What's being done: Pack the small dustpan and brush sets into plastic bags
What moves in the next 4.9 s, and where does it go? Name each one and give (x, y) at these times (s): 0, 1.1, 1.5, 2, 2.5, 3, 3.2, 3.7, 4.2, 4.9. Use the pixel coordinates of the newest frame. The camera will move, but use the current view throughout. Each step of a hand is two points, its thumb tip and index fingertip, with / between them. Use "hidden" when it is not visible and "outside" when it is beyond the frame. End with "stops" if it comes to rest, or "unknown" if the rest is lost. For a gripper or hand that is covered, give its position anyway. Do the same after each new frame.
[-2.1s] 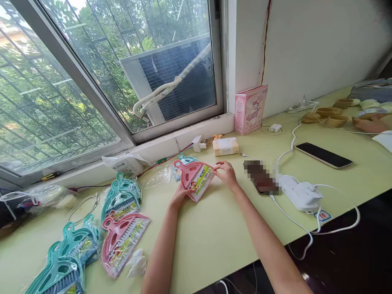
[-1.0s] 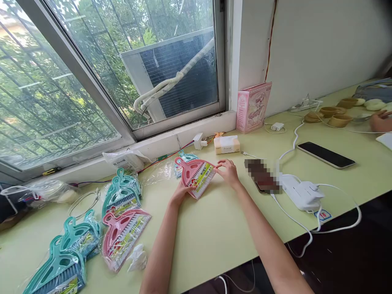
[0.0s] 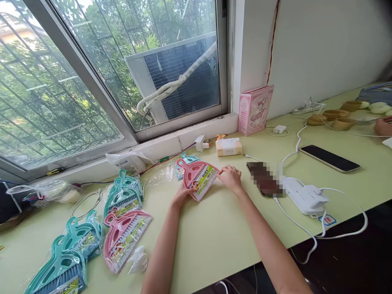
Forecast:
pink dustpan and brush set: (200, 179) (199, 179) (200, 178) (206, 174) (208, 175) (206, 178) (203, 181) (203, 184) (203, 181) (204, 176)
clear plastic bag: (162, 175) (162, 175) (162, 175) (162, 175) (165, 183) (163, 180) (163, 177) (164, 173) (173, 170) (175, 178)
left hand: (199, 190)/(195, 175) (199, 190)/(195, 175) (199, 190)/(196, 175) (180, 181)/(177, 173) (181, 181)/(177, 175) (176, 186)/(177, 171) (176, 184)/(175, 170) (168, 183)/(163, 173) (184, 181)/(187, 173) (158, 187)/(148, 189)
right hand: (219, 174)/(219, 176) (208, 174)/(210, 171) (204, 177)/(206, 175) (210, 174)/(213, 171) (213, 173)/(215, 171) (211, 175)/(211, 172) (209, 177)/(210, 174) (208, 180)/(208, 176) (207, 177)/(208, 175) (210, 175)/(212, 172)

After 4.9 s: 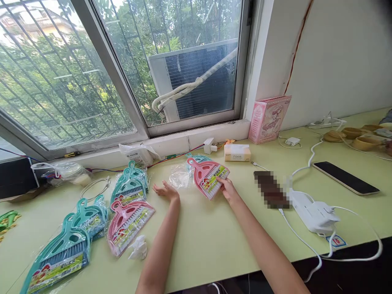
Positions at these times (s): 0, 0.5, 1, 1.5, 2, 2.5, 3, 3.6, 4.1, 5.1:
pink dustpan and brush set: (209, 177) (214, 179) (209, 185) (207, 180) (203, 181) (198, 184) (207, 176) (213, 173) (203, 180) (206, 178)
clear plastic bag: (181, 176) (180, 171) (177, 169) (188, 169) (180, 167) (185, 169) (192, 171) (197, 170) (198, 178) (204, 180)
left hand: (163, 181)/(154, 182) (196, 181)/(189, 171) (184, 177)/(185, 176) (193, 182)/(195, 178) (166, 177)/(178, 170) unknown
right hand: (215, 177)/(217, 175) (218, 178)/(221, 175) (214, 181)/(214, 178) (211, 180)/(214, 177) (209, 180)/(210, 177) (204, 183)/(206, 180) (213, 178)/(215, 176) (218, 175)/(221, 174) (209, 180)/(212, 178) (212, 180)/(215, 177)

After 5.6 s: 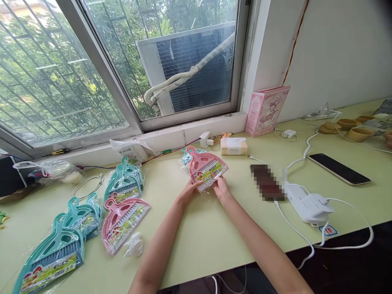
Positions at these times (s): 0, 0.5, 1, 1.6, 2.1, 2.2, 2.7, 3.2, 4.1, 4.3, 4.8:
pink dustpan and brush set: (206, 169) (207, 170) (206, 170) (203, 170) (195, 169) (196, 170) (197, 173) (198, 173) (198, 173) (199, 175) (202, 175)
clear plastic bag: (205, 173) (206, 174) (206, 174) (204, 175) (196, 173) (196, 174) (197, 175) (198, 175) (198, 175) (199, 176) (202, 177)
left hand: (203, 181)/(204, 173) (202, 180)/(202, 173) (203, 180)/(202, 173) (201, 180)/(199, 170) (189, 178)/(191, 172) (189, 179)/(192, 175) (191, 182)/(194, 176) (192, 182)/(194, 176) (193, 182)/(194, 176) (194, 183)/(195, 177) (195, 184)/(196, 176)
right hand: (211, 172)/(214, 169) (211, 173)/(214, 171) (211, 173)/(213, 169) (212, 172)/(212, 169) (213, 175)/(214, 157) (212, 175)/(211, 163) (213, 175)/(214, 170) (213, 173)/(212, 174) (212, 170)/(210, 169) (212, 170)/(211, 171) (213, 172)/(213, 173)

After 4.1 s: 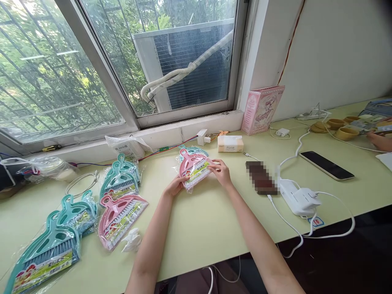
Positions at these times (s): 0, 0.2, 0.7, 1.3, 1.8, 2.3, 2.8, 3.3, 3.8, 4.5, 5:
pink dustpan and brush set: (195, 170) (196, 171) (199, 172) (206, 160) (201, 161) (197, 162) (198, 162) (198, 164) (198, 165) (189, 161) (195, 161)
clear plastic bag: (195, 171) (196, 173) (199, 174) (206, 162) (201, 163) (197, 164) (198, 164) (198, 165) (198, 167) (189, 163) (195, 163)
left hand: (190, 178)/(191, 173) (192, 180)/(192, 174) (193, 180)/(193, 173) (202, 180)/(199, 169) (192, 171)/(192, 171) (187, 170)/(178, 166) (188, 170)/(187, 169) (189, 168)/(188, 169) (189, 169)/(190, 169) (179, 167)/(181, 166) (184, 165)/(188, 166)
right hand: (209, 167)/(207, 166) (209, 167)/(208, 167) (210, 169)/(210, 170) (218, 164)/(218, 166) (212, 165)/(213, 167) (208, 166)/(210, 168) (206, 167)/(208, 166) (205, 168)/(207, 166) (213, 162)/(209, 168) (213, 161)/(206, 163) (201, 170)/(201, 172)

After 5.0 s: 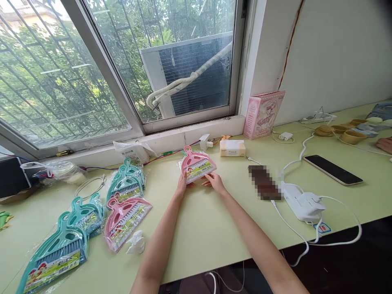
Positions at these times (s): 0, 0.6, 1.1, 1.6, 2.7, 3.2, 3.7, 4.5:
pink dustpan and brush set: (197, 165) (206, 160) stops
clear plastic bag: (197, 167) (207, 162) stops
pink dustpan and brush set in a clear bag: (126, 220) (126, 220) (130, 218) (128, 213) (194, 172) (189, 171) stops
left hand: (187, 169)/(191, 170) (180, 176)/(181, 175) (122, 216)/(114, 219) (116, 211)/(106, 222) (184, 173)/(184, 169) (182, 172)/(181, 167) (183, 173)/(182, 166) (181, 177)/(183, 172)
right hand: (203, 174)/(203, 176) (209, 166)/(209, 172) (203, 176)/(205, 182) (201, 180)/(201, 184) (193, 182)/(193, 183) (207, 177)/(206, 171) (200, 177)/(199, 176) (195, 180)/(196, 172)

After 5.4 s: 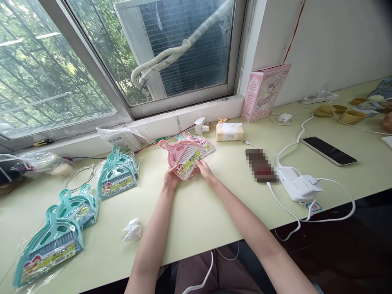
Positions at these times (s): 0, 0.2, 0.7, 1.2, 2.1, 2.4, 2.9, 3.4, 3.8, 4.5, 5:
pink dustpan and brush set in a clear bag: (184, 158) (184, 158) (187, 157) (187, 157) (183, 162) (184, 165) (185, 168) (188, 166) (188, 165) (190, 164) (193, 165)
left hand: (178, 165)/(179, 160) (179, 166)/(179, 159) (176, 162)/(181, 157) (178, 162)/(182, 157) (164, 164)/(166, 159) (155, 161)/(160, 159) (170, 165)/(169, 166) (174, 166)/(171, 165) (171, 164)/(170, 161) (172, 163)/(172, 163) (175, 164)/(173, 165)
right hand: (194, 160)/(192, 161) (196, 157)/(194, 161) (200, 156)/(198, 161) (195, 159)/(197, 157) (191, 164)/(193, 160) (191, 166)/(194, 163) (190, 169)/(192, 165) (192, 165)/(193, 162) (191, 163)/(192, 160) (193, 163)/(193, 158) (195, 162)/(196, 157)

